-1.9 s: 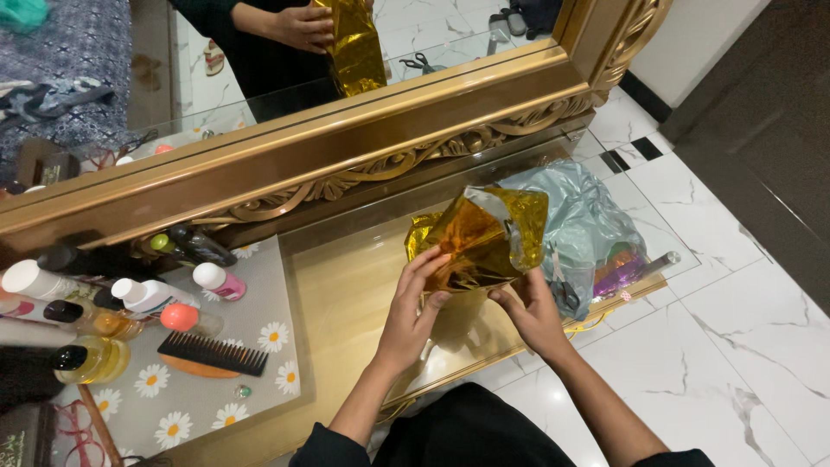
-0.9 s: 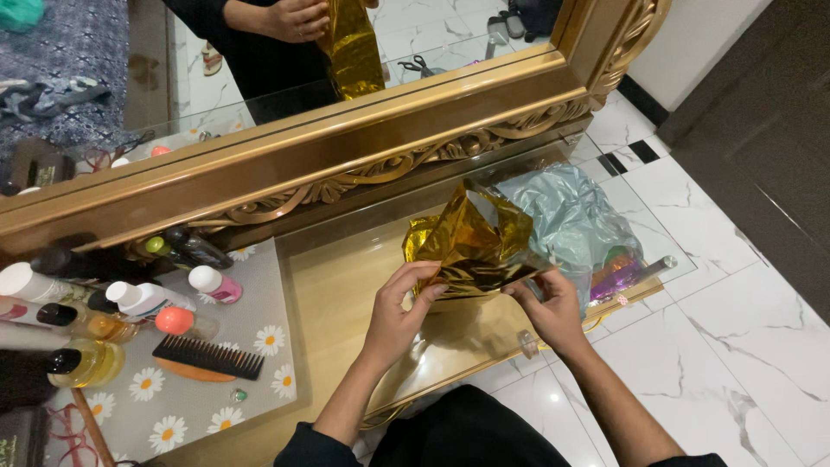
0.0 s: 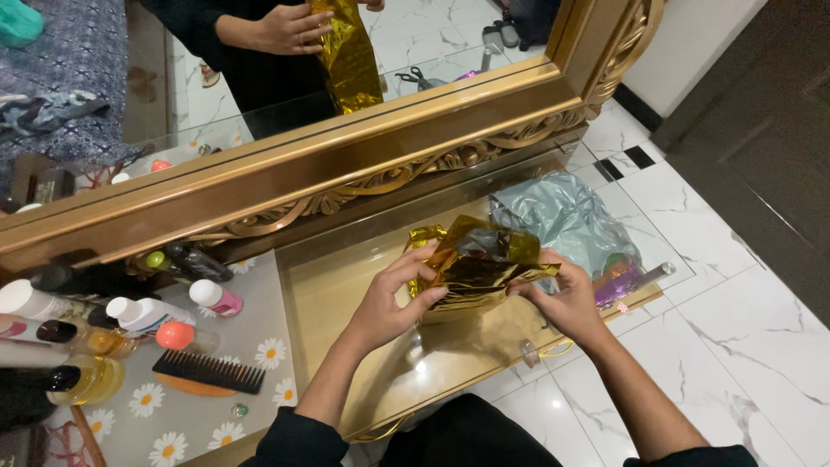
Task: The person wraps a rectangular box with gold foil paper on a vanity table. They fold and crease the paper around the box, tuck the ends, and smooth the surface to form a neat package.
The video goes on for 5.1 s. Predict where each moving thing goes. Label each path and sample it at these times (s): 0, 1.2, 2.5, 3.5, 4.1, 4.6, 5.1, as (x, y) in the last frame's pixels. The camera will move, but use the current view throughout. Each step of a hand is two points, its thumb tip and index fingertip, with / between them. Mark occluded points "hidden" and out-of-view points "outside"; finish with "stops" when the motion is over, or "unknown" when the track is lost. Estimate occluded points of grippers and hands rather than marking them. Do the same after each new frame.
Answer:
left hand: (439, 293)/(431, 284) (457, 318)/(450, 283) (444, 303)/(440, 299) (435, 271)/(437, 259) (452, 302)/(426, 281) (432, 281)/(425, 266) (436, 275)/(434, 270)
right hand: (515, 288)/(515, 279) (517, 301)/(506, 282) (505, 291)/(509, 263) (520, 261)/(519, 249) (520, 258)/(521, 254) (531, 256)/(531, 241) (538, 247)/(530, 235)

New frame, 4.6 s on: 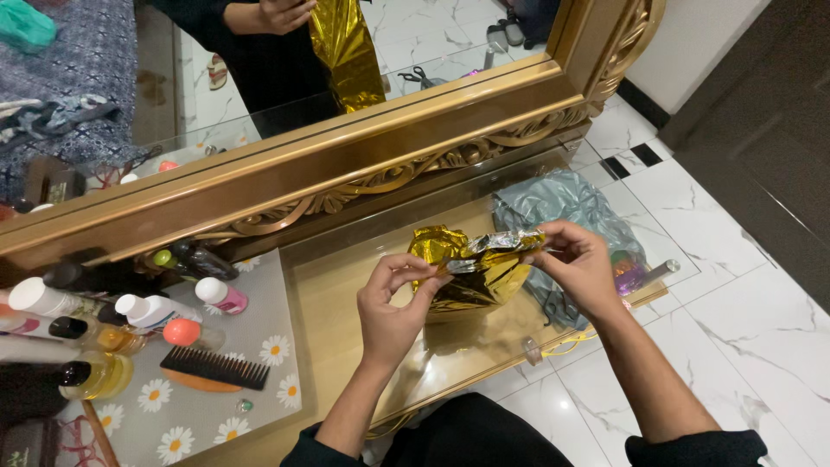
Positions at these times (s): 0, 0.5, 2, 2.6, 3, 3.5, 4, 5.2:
box wrapped in gold foil paper: (472, 272) (473, 276) (472, 282) (477, 283) (481, 283) (481, 283) (488, 279) (491, 284)
left hand: (434, 280)/(427, 265) (437, 273)/(436, 268) (434, 279)/(432, 273) (439, 276)/(437, 262) (448, 274)/(447, 260) (454, 275)/(451, 269) (453, 272)/(441, 270) (457, 277)/(464, 261)
right hand: (533, 255)/(532, 240) (539, 246)/(532, 234) (524, 276)/(521, 256) (527, 254)/(524, 250) (532, 254)/(527, 250) (533, 254)/(529, 251) (542, 246)/(549, 234) (539, 271)/(531, 246)

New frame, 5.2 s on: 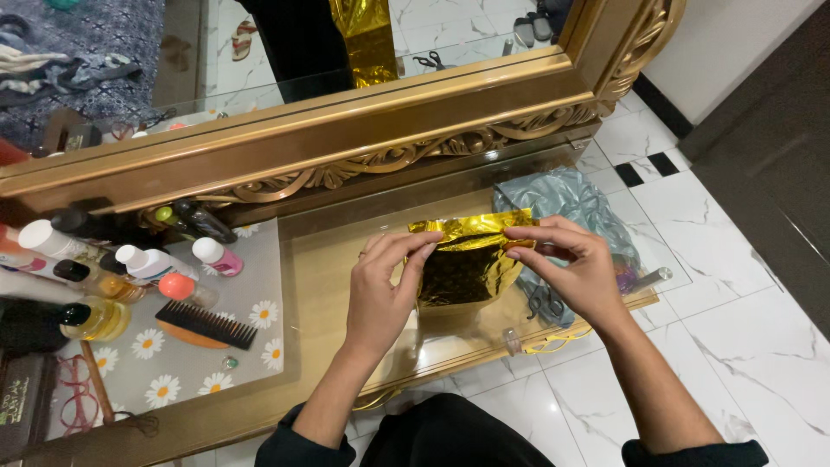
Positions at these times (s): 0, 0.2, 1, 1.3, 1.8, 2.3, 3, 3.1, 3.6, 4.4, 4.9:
left hand: (427, 250)/(435, 235) (435, 259)/(437, 237) (440, 260)/(437, 251) (437, 259)/(436, 252) (433, 253)/(424, 238) (448, 278)/(441, 253) (449, 277)/(442, 252) (451, 276)/(444, 251) (450, 276)/(445, 258) (442, 267)/(436, 263) (437, 265)/(428, 269)
right hand: (514, 255)/(508, 229) (517, 256)/(512, 227) (516, 252)/(509, 236) (517, 255)/(515, 243) (520, 245)/(519, 238) (520, 239)/(503, 238) (505, 275)/(497, 248) (505, 270)/(498, 244) (511, 271)/(499, 242) (512, 257)/(506, 253) (507, 256)/(503, 261)

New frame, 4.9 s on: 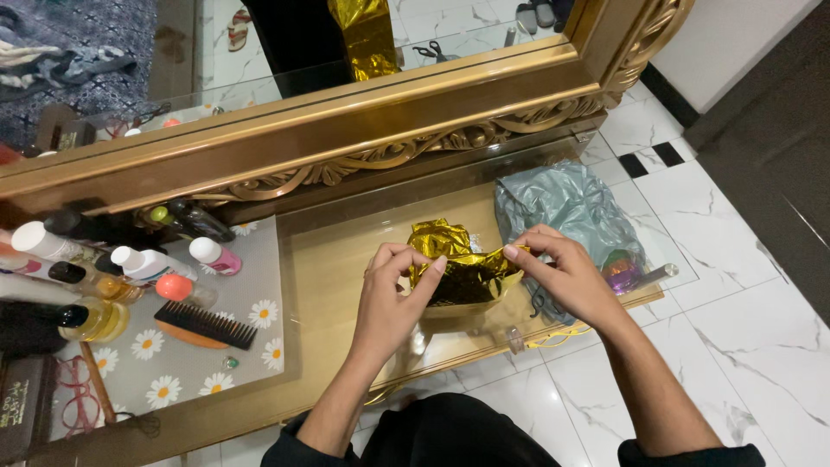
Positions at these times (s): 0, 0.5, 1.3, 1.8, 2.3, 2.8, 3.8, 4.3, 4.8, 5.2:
left hand: (440, 265)/(429, 269) (434, 264)/(429, 287) (433, 258)/(426, 262) (448, 287)/(439, 274) (443, 275)/(434, 273) (439, 265)/(431, 268) (452, 295)/(434, 267) (438, 275)/(429, 276) (440, 269)/(430, 279) (448, 280)/(432, 274)
right hand: (510, 254)/(506, 259) (505, 251)/(493, 247) (493, 279)/(493, 260) (497, 277)/(497, 263) (497, 271)/(501, 268) (496, 253)/(505, 273) (488, 282)/(485, 262) (484, 269)/(487, 265) (479, 274)/(486, 267) (478, 272)/(487, 269)

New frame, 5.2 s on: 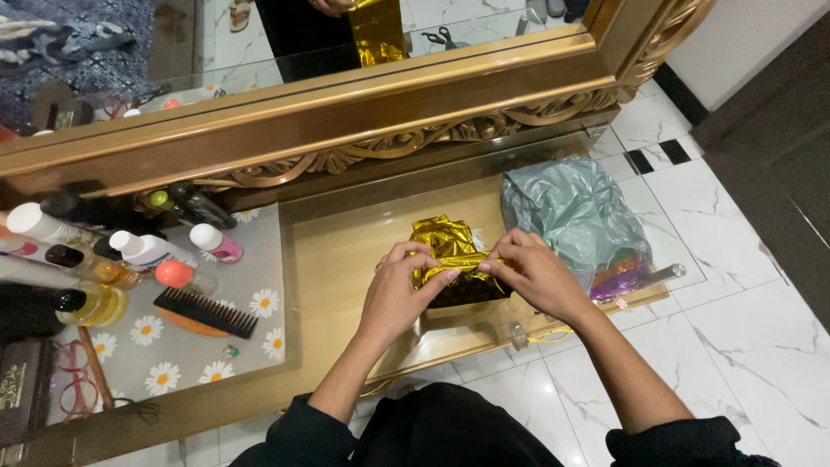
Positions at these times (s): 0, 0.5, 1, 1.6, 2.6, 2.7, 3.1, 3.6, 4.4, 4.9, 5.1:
left hand: (454, 276)/(437, 269) (447, 269)/(431, 278) (451, 280)/(435, 269) (451, 284)/(437, 272) (449, 277)/(433, 269) (450, 277)/(438, 267) (444, 272)/(433, 270) (445, 272)/(426, 277) (433, 272)/(425, 270) (426, 271)/(428, 260) (405, 266)/(414, 257)
right hand: (484, 268)/(492, 265) (475, 272)/(484, 263) (478, 274)/(492, 268) (475, 279)/(483, 268) (475, 284)/(482, 268) (476, 280)/(483, 272) (486, 278)/(496, 262) (486, 269)/(503, 271) (487, 272)/(505, 274) (494, 269)/(507, 270) (494, 267)/(505, 269)

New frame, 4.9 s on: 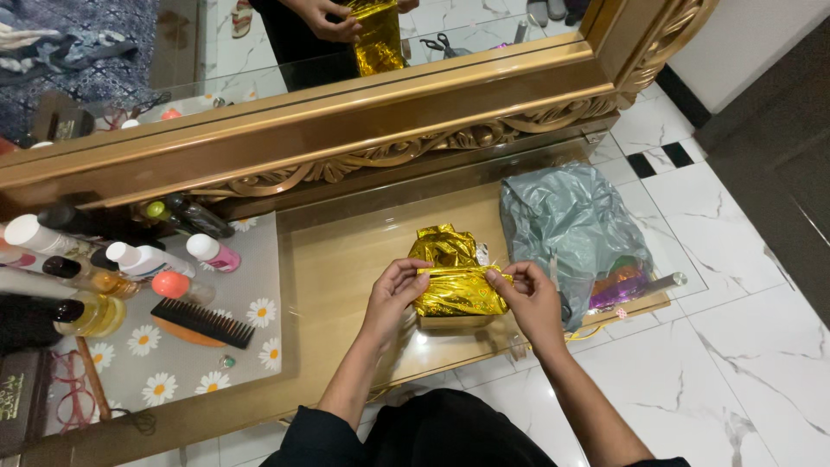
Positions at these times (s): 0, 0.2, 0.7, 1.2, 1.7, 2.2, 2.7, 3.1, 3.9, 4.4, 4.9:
left hand: (425, 276)/(427, 265) (404, 272)/(413, 263) (431, 288)/(418, 280) (431, 245)/(425, 228) (444, 253)/(426, 227) (444, 257)/(427, 249) (472, 305)/(431, 244) (475, 306)/(426, 241) (477, 308)/(421, 240) (447, 278)/(429, 244) (437, 249)/(436, 248)
right hand: (493, 274)/(506, 275) (493, 272)/(504, 274) (494, 274)/(508, 278) (481, 285)/(495, 271) (467, 295)/(476, 253) (446, 250)/(460, 232) (440, 245)/(461, 233) (442, 251)/(456, 240) (445, 270)/(447, 246) (445, 266)/(457, 251) (446, 256)/(459, 246)

